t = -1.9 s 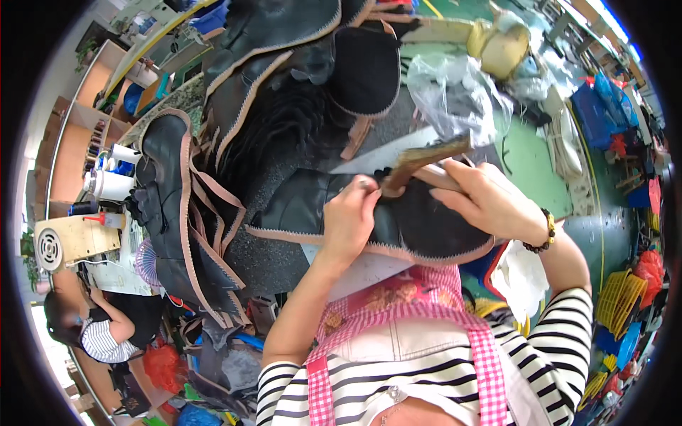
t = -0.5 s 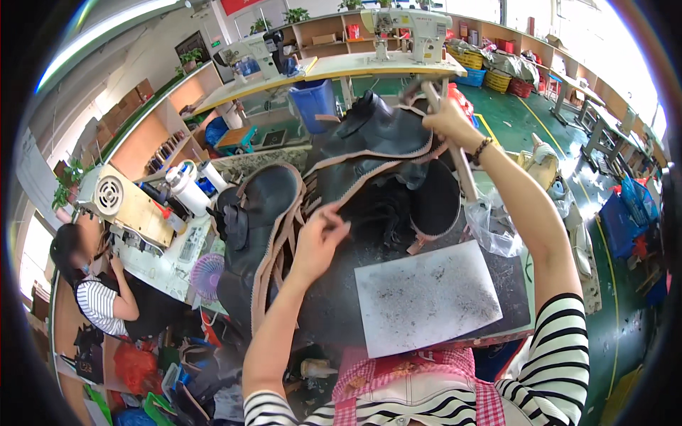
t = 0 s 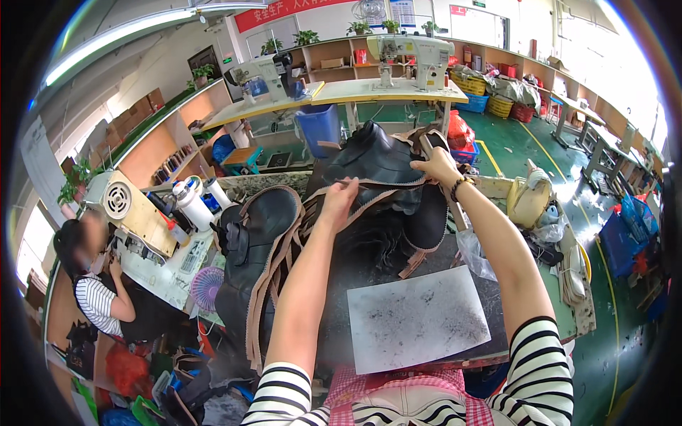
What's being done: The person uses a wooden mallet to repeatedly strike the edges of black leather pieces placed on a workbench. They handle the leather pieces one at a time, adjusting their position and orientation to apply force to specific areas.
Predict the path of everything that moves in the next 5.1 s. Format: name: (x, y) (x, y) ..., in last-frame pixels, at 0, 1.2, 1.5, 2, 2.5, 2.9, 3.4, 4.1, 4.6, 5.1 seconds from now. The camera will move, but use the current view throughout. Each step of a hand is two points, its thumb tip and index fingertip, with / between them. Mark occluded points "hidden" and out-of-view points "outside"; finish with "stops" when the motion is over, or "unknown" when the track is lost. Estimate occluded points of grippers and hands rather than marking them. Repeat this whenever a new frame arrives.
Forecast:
wooden-handled hammer: (433, 155) (450, 324) (449, 324) (456, 308) (451, 302) (457, 314) (459, 312) (497, 281) (512, 251) (476, 290)
thin metal awl: (346, 183) (393, 307) (395, 309) (394, 305) (391, 309) (406, 305) (409, 306) (409, 309) (426, 303) hidden
black leather shoe upper with tan trim: (375, 162) (405, 339) (405, 340) (408, 338) (412, 338) (412, 338) (412, 339) (415, 337) (413, 337) (242, 261)
left hand: (353, 179)/(355, 180) (404, 308)/(400, 309) (403, 310)/(401, 311) (402, 306)/(398, 308) (407, 309)/(405, 310) (415, 307)/(412, 308) (418, 309)/(413, 310) (417, 312)/(414, 311) (427, 322)/(424, 315) (228, 227)/(225, 230)
right hand: (412, 168)/(428, 168) (448, 337)/(447, 323) (451, 333)/(451, 318) (458, 322)/(470, 314) (456, 311)/(449, 294) (459, 329)/(470, 323) (463, 324)/(474, 319) (478, 307)/(481, 296) (495, 264)/(503, 261) (466, 294)/(472, 294)

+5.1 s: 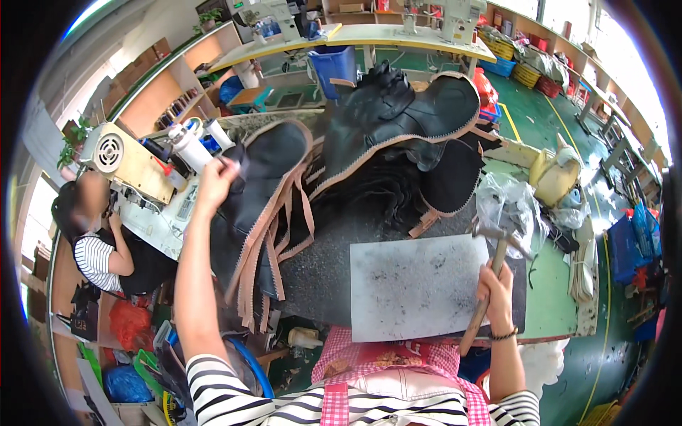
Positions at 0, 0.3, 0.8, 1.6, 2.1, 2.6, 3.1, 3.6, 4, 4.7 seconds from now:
wooden-handled hammer: (497, 266) (501, 276) (498, 276) (501, 302) (431, 291) (434, 269) (433, 287) (447, 278) (442, 284) (455, 268)
thin metal awl: hidden hidden hidden (384, 264) (374, 275) (380, 275) (376, 274) (375, 272) (384, 271) (384, 269)
black leather shoe upper with tan trim: (384, 122) (384, 122) (410, 123) (402, 299) (387, 306) (394, 306) (389, 305) (393, 304) stops
left hand: (235, 164)/(232, 168) (377, 124)/(370, 128) (407, 110)/(398, 104) (390, 263)/(386, 264) (382, 275)/(379, 273) (383, 278)/(383, 275) (384, 274)/(381, 275) (384, 274)/(381, 274) (396, 274)/(392, 273) (395, 274)/(391, 273)
right hand: (485, 268)/(491, 270) (487, 279)/(493, 284) (484, 278)/(489, 282) (492, 318)/(491, 308) (431, 307)/(446, 300) (435, 294)/(443, 281) (435, 305)/(450, 298) (446, 297)/(461, 291) (444, 303)/(459, 296) (455, 291)/(467, 284)

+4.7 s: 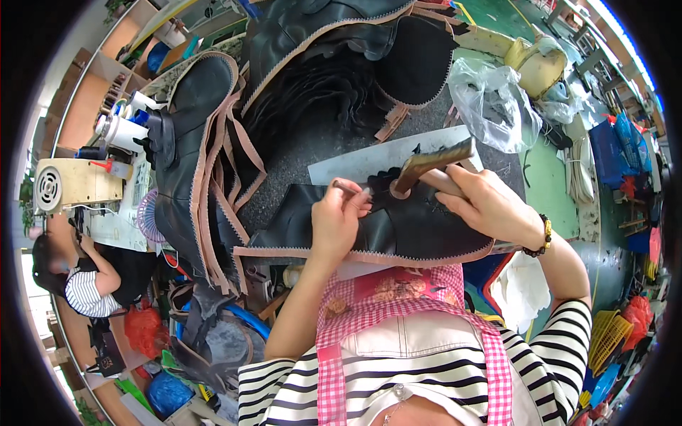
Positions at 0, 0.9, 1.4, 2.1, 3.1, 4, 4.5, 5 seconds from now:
wooden-handled hammer: (437, 174) (535, 166) (501, 185) (506, 180) (477, 223) (440, 198) (420, 207) (435, 208)
thin metal awl: (350, 190) (391, 181) (134, 147) hidden (336, 191) (341, 221) (337, 218) (336, 213)
black leather shoe upper with tan trim: (378, 227) (390, 227) (179, 170) (184, 175) stops
black leather shoe upper with tan trim: (304, 23) (304, 23) (304, 23) (332, 9) (348, 245) (364, 244) (360, 248) (368, 248)
left hand: (365, 193)/(360, 192) (397, 212)/(391, 205) (143, 133)/(139, 137) (313, 23)/(300, 18) (333, 210)/(326, 201) (354, 221)/(349, 221) (351, 217)/(347, 217) (353, 213)/(350, 216)
right hand: (443, 202)/(455, 192) (527, 157)/(527, 171) (496, 182)/(495, 195) (501, 176)/(500, 191) (480, 242)/(475, 215) (432, 227)/(415, 205) (424, 227)/(428, 213) (437, 231)/(439, 216)

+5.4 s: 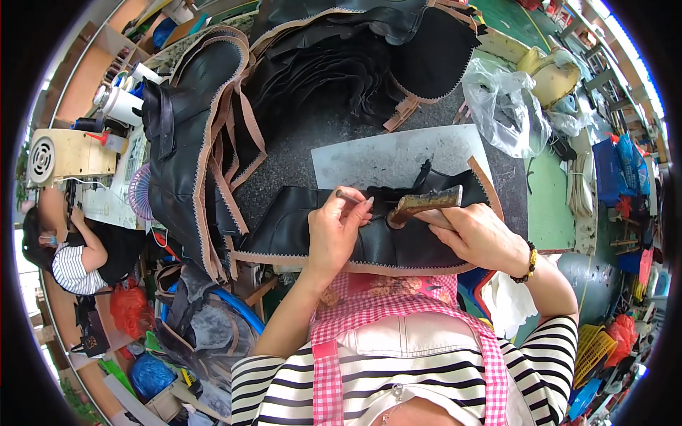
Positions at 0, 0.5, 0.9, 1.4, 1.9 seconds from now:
wooden-handled hammer: (432, 211) (439, 192) (496, 183) (543, 165) (508, 188)
thin metal awl: (353, 199) (355, 203) (359, 205) (395, 192) (129, 114)
black leather shoe upper with tan trim: (373, 237) (377, 234) (376, 236) (376, 242) (168, 142)
left hand: (368, 201)/(364, 201) (371, 206)/(367, 204) (370, 207)/(368, 205) (399, 221)/(394, 214) (147, 102)/(141, 108)
right hand: (436, 233)/(446, 218) (447, 219)/(448, 207) (476, 217)/(478, 193) (532, 164)/(534, 181) (498, 187)/(497, 196)

